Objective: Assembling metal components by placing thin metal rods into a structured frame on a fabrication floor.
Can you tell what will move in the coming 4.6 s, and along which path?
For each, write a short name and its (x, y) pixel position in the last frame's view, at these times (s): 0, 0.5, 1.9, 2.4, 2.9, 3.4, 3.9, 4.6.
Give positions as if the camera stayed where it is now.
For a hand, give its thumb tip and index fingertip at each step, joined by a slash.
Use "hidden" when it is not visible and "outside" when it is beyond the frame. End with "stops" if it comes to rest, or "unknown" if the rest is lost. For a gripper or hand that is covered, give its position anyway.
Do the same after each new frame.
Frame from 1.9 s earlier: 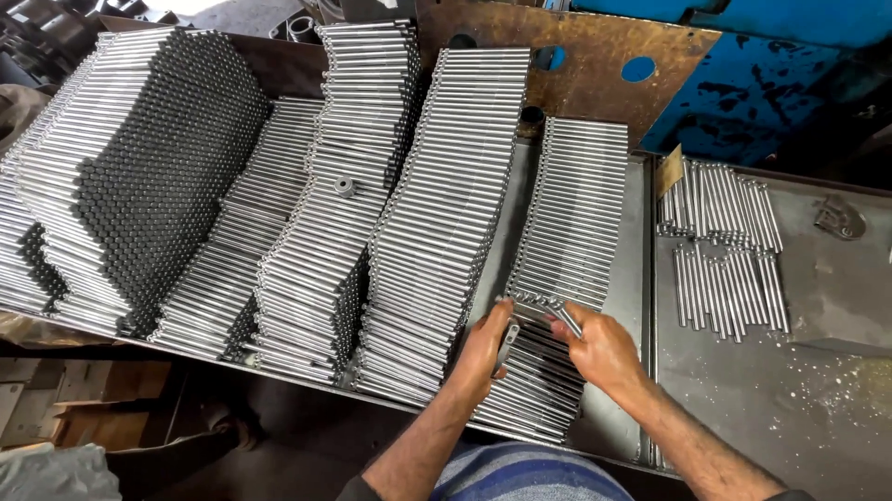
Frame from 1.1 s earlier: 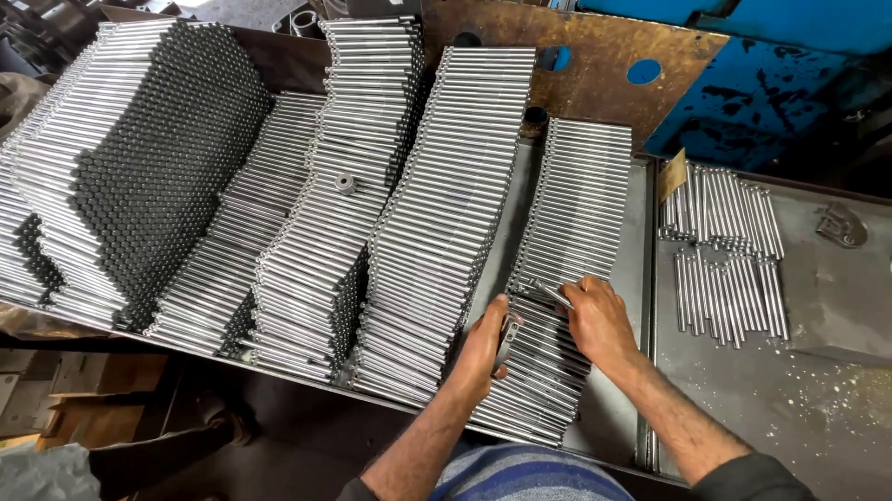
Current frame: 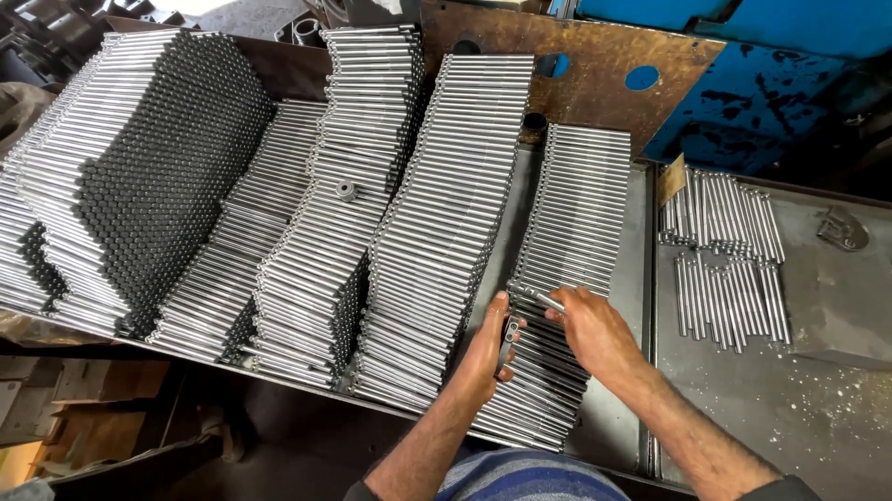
small metal snap gauge: (507, 342) (505, 347) (529, 264) (559, 294) (559, 296) (585, 300) (580, 298) (544, 377)
bunch of thin steel rods: hidden hidden hidden outside outside outside outside (712, 358)
left hand: (500, 289)/(525, 322) (503, 300)/(516, 329) (544, 243)/(539, 245) (582, 296)/(556, 266) (581, 284)/(552, 271) (609, 295)/(577, 274) (604, 296)/(572, 271) (548, 342)/(553, 345)
right hand: (567, 319)/(553, 300) (573, 306)/(562, 302) (620, 278)/(626, 256) (846, 417)/(878, 412) outside outside outside (668, 358)/(659, 357)

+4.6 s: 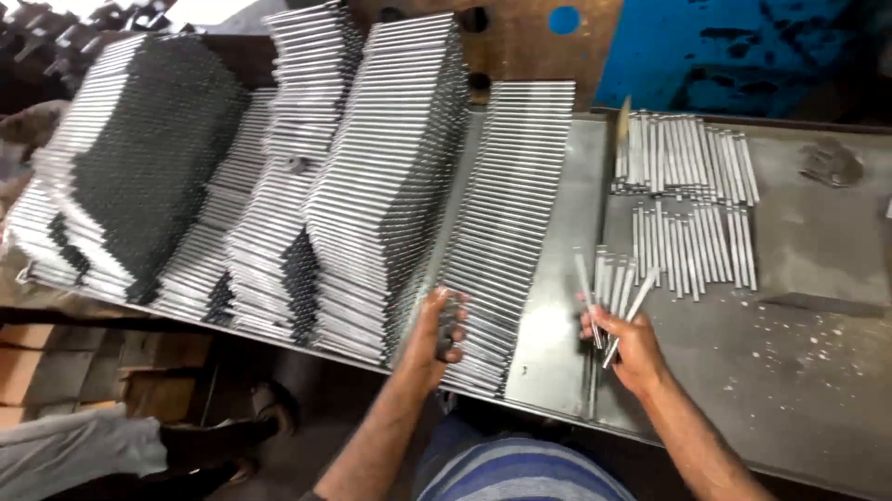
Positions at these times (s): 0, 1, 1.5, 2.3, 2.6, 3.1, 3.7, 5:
small metal snap gauge: (447, 324) (433, 310) (426, 309) (410, 325) (397, 313) (408, 308) (416, 302) (399, 310)
bunch of thin steel rods: (613, 302) (440, 278) (440, 279) (430, 290) (455, 264) (441, 279) (440, 276) (434, 270)
left hand: (446, 290)/(463, 296) (424, 271)/(437, 291) (421, 268)/(443, 289) (418, 284)/(435, 299) (384, 273)/(421, 295) (405, 267)/(426, 282) (409, 272)/(435, 283) (392, 264)/(419, 297)
right hand: (586, 307)/(583, 307) (453, 306)/(456, 314) (463, 305)/(460, 298) (431, 313)/(440, 325) (499, 287)/(486, 271) (448, 297)/(449, 296) (444, 293)/(449, 298) (471, 291)/(460, 282)

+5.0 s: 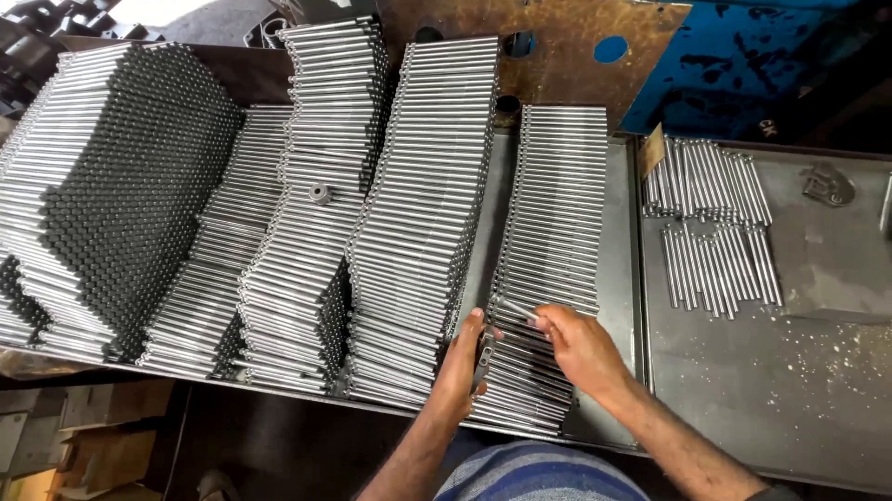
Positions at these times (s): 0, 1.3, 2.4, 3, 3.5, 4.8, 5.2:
small metal snap gauge: (484, 359) (508, 281) (543, 237) (535, 366) (511, 366) (504, 362) (488, 376)
bunch of thin steel rods: hidden outside outside (750, 344) (560, 354) (525, 344) (513, 327)
left hand: (473, 309)/(500, 342) (526, 268)/(507, 251) (562, 238)/(547, 227) (541, 327)/(541, 321) (509, 341)/(509, 355) (503, 325)/(506, 340) (482, 327)/(500, 353)
right hand: (547, 331)/(533, 320) (703, 314)/(699, 291) (881, 375)/(865, 363) (679, 346)/(673, 343) (538, 374)/(542, 380) (529, 357)/(525, 359) (528, 345)/(531, 338)

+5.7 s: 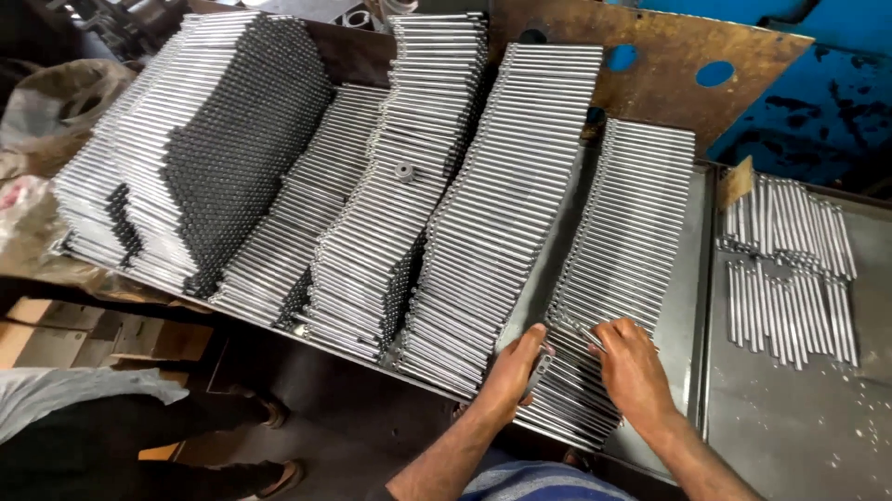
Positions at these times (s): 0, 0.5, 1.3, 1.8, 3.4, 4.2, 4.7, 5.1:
small metal snap gauge: (538, 369) (542, 388) (557, 379) (542, 328) hidden (613, 323) (594, 351) (550, 350)
bunch of thin steel rods: (585, 335) (581, 351) (573, 379) hidden hidden hidden hidden hidden
bunch of thin steel rods: hidden hidden hidden hidden outside outside (634, 326) (610, 300)
left hand: (540, 326)/(544, 333) (531, 353)/(526, 363) (554, 356)/(575, 373) (560, 336)/(553, 305) (524, 254)/(534, 231) (615, 303)/(607, 286) (589, 307)/(597, 330) (551, 300)/(574, 328)
right hand: (598, 350)/(595, 337) (584, 334)/(591, 327) (564, 379)/(563, 399) (615, 357)/(649, 323) outside (882, 407)/(871, 393) (637, 349)/(637, 344) (623, 324)/(616, 313)

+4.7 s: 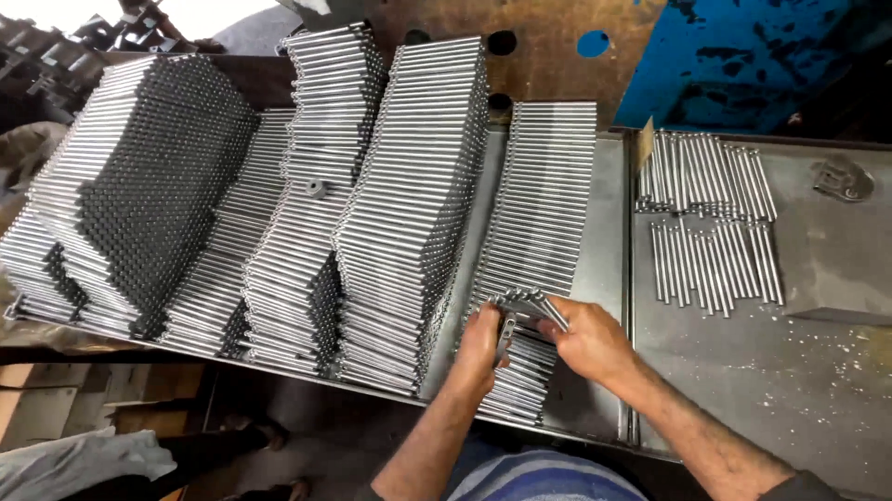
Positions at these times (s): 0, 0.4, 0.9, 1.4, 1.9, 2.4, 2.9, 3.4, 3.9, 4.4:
small metal snap gauge: (505, 335) (454, 342) (478, 322) (479, 339) (477, 315) (474, 346) (483, 340) (446, 329) (461, 336) (477, 327)
bunch of thin steel rods: (538, 306) (518, 283) (516, 298) (525, 301) (617, 260) (725, 199) (546, 290) (515, 273) (687, 251) (513, 296)
left hand: (491, 294)/(509, 315) (447, 294)/(478, 317) (472, 292)/(493, 309) (466, 305)/(471, 317) (488, 337)/(491, 315) (496, 345)/(488, 320) (479, 297)/(498, 317) (444, 287)/(472, 309) (461, 292)/(487, 308) (475, 284)/(487, 302)
right hand: (542, 328)/(543, 323) (530, 305)/(526, 295) (506, 315)/(520, 318) (509, 316)/(562, 317) (612, 287)/(607, 278) (695, 213)/(697, 200) (571, 304)/(557, 289) (523, 289)/(528, 279) (660, 251)/(670, 246) (509, 314)/(501, 306)

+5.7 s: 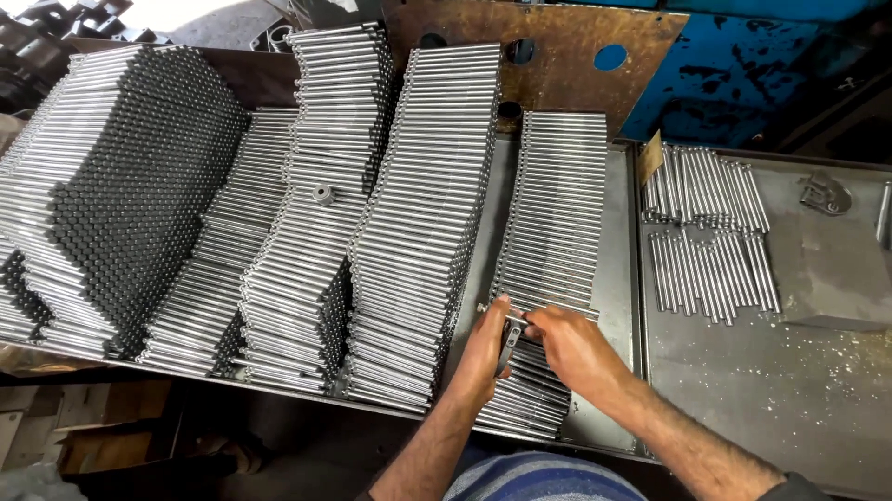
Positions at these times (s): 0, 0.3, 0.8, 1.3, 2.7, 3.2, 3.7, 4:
small metal snap gauge: (509, 344) (510, 344) (481, 317) (530, 290) hidden hidden (491, 274) (514, 286)
bunch of thin steel rods: (521, 317) (522, 332) (560, 280) hidden hidden hidden hidden hidden
bunch of thin steel rods: hidden hidden hidden hidden outside outside outside (851, 374)
left hand: (503, 296)/(521, 318) (508, 316)/(528, 324) (474, 279)/(504, 287) (555, 302)/(533, 251) unknown
right hand: (538, 332)/(528, 325) (521, 335)/(529, 358) (582, 309)/(538, 277) (585, 133)/(559, 112) outside (888, 336)/outside outside (836, 375)/(819, 364)

